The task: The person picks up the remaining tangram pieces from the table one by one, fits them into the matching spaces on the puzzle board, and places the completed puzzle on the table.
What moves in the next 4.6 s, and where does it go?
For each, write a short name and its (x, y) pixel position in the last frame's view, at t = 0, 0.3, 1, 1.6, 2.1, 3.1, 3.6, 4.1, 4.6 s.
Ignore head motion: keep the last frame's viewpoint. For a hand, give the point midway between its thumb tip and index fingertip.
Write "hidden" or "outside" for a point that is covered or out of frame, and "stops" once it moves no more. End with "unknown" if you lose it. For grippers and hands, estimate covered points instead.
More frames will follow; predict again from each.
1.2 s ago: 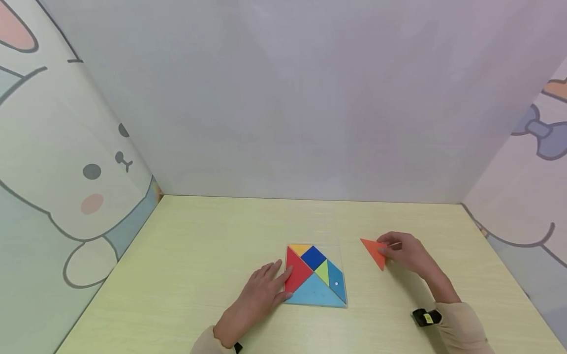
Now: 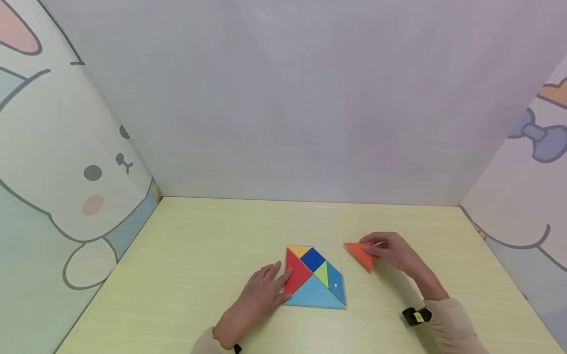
orange triangular tangram piece: (361, 254) (357, 254) (347, 253) (338, 253) (332, 254) stops
right hand: (366, 250) (360, 250) (348, 250) (338, 249) (334, 251) (333, 253) (336, 253) (342, 257) (361, 264)

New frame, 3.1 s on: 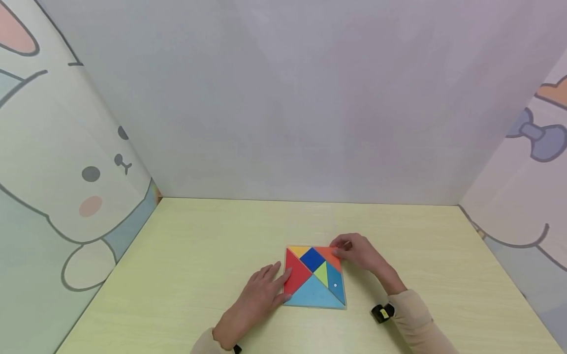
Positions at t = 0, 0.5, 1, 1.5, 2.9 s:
right hand: (333, 253) (335, 253) (341, 257) (360, 264) (367, 265)

